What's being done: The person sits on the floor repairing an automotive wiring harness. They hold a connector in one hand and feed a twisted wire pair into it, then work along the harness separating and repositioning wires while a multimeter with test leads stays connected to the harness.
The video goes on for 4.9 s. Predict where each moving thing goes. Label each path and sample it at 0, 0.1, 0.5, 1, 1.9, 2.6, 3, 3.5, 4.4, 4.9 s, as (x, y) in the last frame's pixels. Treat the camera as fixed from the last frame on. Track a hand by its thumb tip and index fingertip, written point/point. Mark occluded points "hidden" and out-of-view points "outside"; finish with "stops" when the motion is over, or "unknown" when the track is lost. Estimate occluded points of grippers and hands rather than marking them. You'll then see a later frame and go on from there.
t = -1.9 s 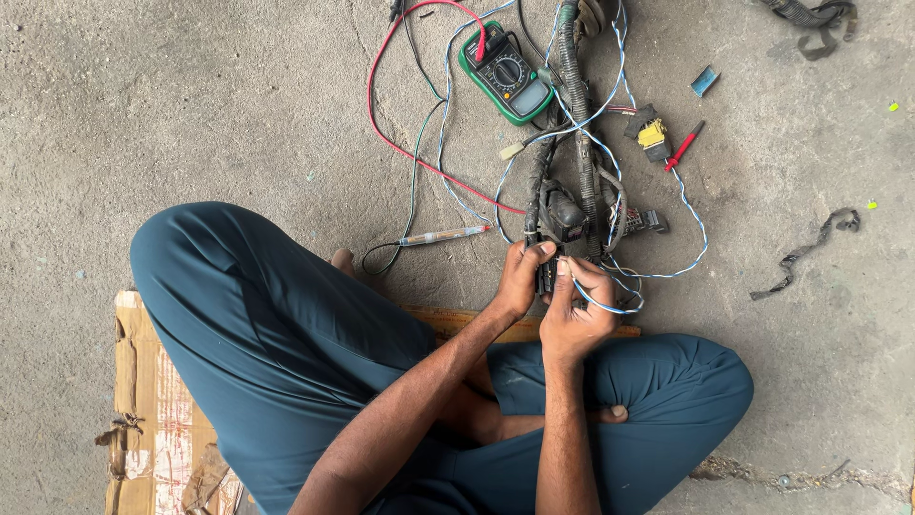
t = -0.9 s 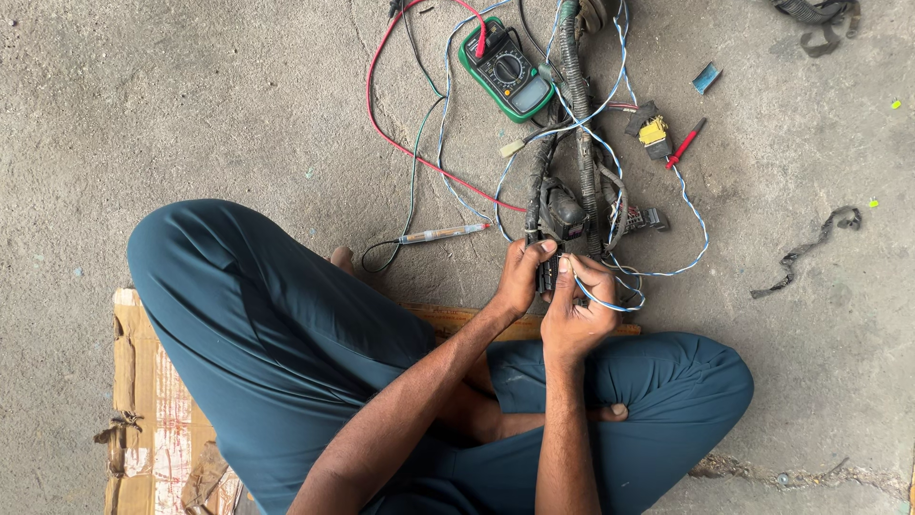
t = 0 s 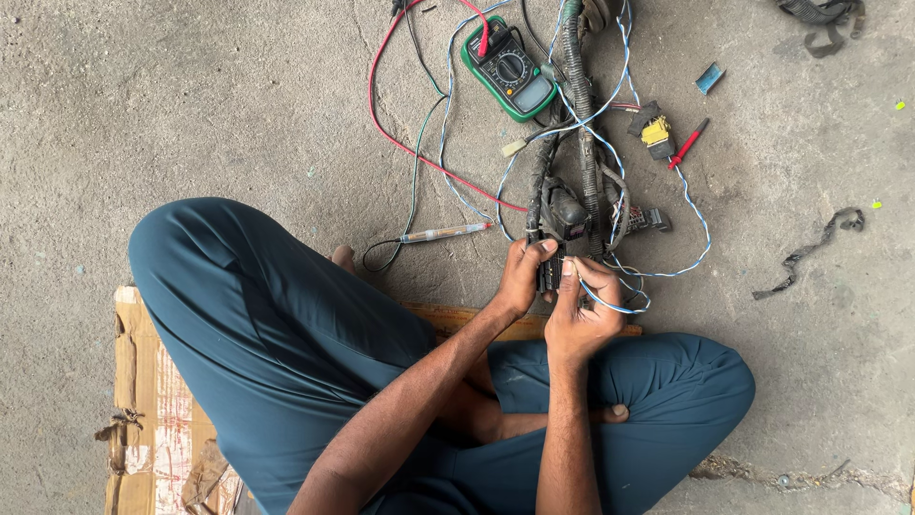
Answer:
blue and white twisted wire pair: (622, 310) (622, 311) (616, 307) (623, 313) (624, 318) (625, 320) (621, 321) (613, 319) (618, 342) (618, 344)
left hand: (549, 243)/(553, 265) (549, 241)/(554, 264) (548, 242)/(552, 264) (549, 242)/(556, 266) (547, 243)/(557, 264) (547, 243)/(554, 265) (546, 243)/(554, 263) (546, 244)/(550, 265) (538, 260)/(543, 278) (537, 259)/(544, 275)
right hand: (569, 265)/(573, 265) (568, 265)/(572, 267) (562, 263)/(568, 264) (568, 267)/(572, 269) (567, 273)/(575, 273) (568, 273)/(574, 276) (567, 274)/(572, 276) (560, 273)/(567, 274) (563, 292)/(571, 292) (562, 291)/(569, 292)

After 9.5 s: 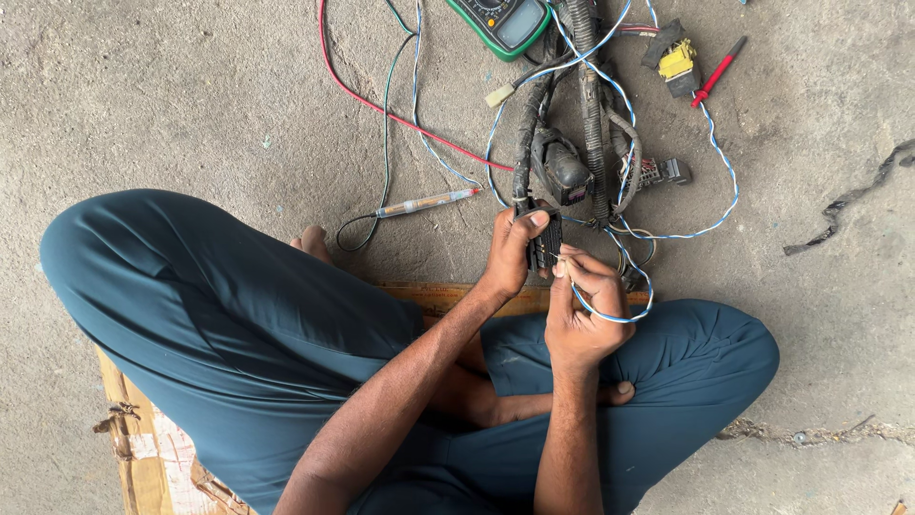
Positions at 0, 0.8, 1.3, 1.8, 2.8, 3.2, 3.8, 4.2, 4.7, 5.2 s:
blue and white twisted wire pair: (620, 320) (602, 317) (612, 319) (621, 323) (617, 323) (626, 316) (633, 310) (623, 322) (611, 327) (626, 313)

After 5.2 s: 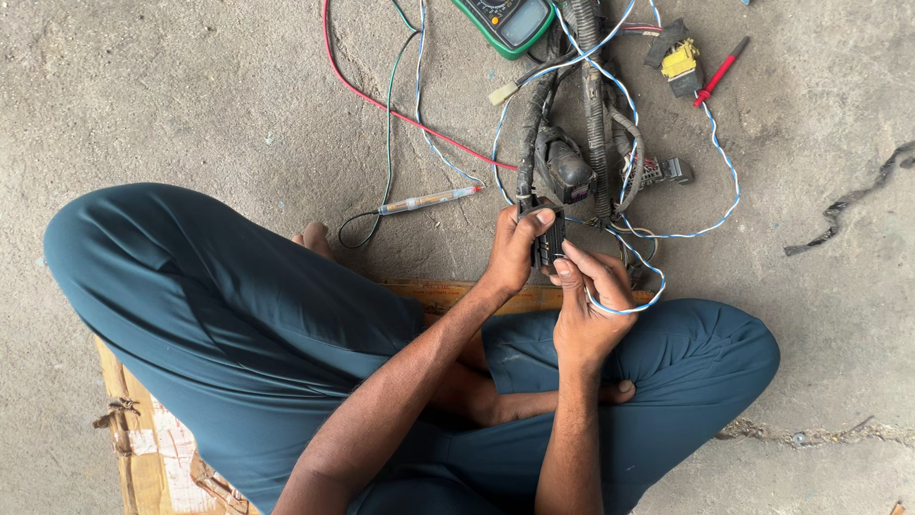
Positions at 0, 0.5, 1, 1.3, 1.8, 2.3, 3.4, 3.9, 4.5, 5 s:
blue and white twisted wire pair: (628, 312) (625, 325) (619, 331) (619, 333) (619, 329) (613, 329) (612, 330) (622, 329) (614, 328) (610, 326)

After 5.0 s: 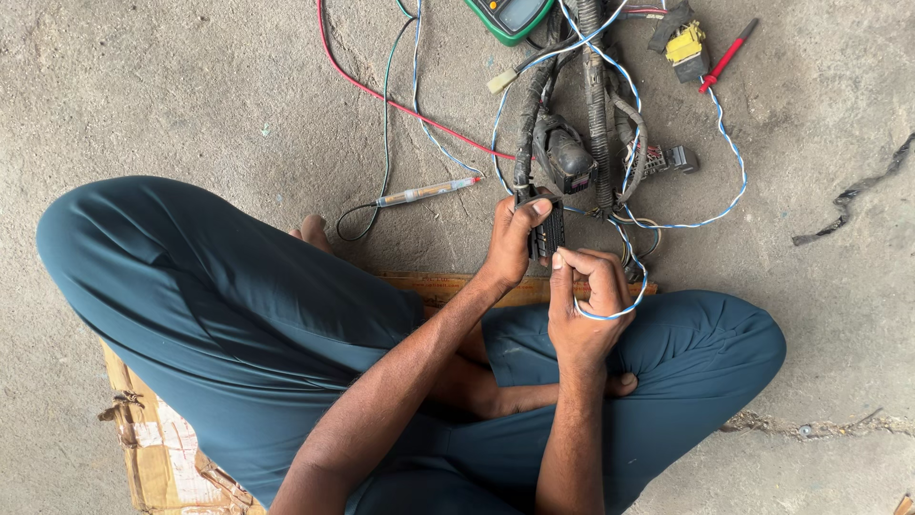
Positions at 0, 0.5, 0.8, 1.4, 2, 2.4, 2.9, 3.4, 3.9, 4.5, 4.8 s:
blue and white twisted wire pair: (612, 318) (613, 321) (612, 318) (620, 313) (618, 308) (624, 313) (629, 316) (643, 315) (646, 309) (640, 312) (638, 319)
right hand: (557, 256)/(565, 252) (558, 257)/(566, 255) (556, 256)/(564, 253) (558, 255)/(565, 251) (557, 254)/(564, 246) (560, 264)/(572, 241) (560, 262)/(570, 247) (560, 259)/(579, 240) (568, 254)/(575, 247) (563, 258)/(571, 247) (556, 363)/(560, 333)

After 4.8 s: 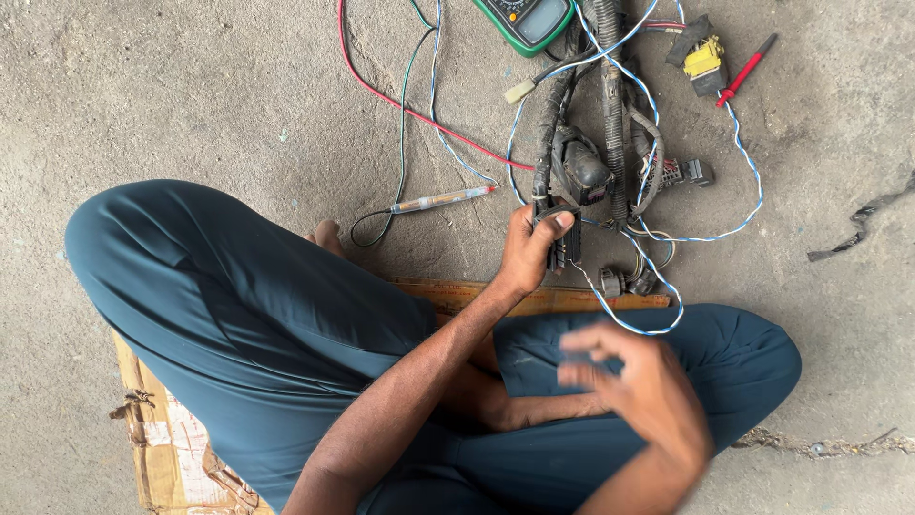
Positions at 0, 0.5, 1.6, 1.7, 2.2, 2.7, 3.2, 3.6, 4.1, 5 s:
black multi-pin harness connector: (563, 239) (553, 229) (551, 225) (552, 224) (550, 223) (551, 224) (547, 221) (552, 222) (548, 223) (554, 237)
blue and white twisted wire pair: (649, 332) (619, 297) (555, 316) (548, 316) (553, 301) (536, 305) (530, 320) stops
left hand: (564, 214)/(561, 238) (575, 245)/(568, 218) (571, 243)/(561, 216) (570, 243)/(562, 218) (569, 239)/(560, 221) (567, 241)/(560, 223) (566, 237)/(558, 218) (568, 239)/(559, 220) (566, 240)/(558, 217) (546, 212)/(560, 220)
right hand: (565, 373)/(570, 343) (584, 288)/(589, 275) (563, 272)/(578, 256) (563, 273)/(578, 255) (567, 265)/(578, 261) (568, 268)/(575, 267) (566, 270)/(577, 259) (567, 265)/(577, 257) stops

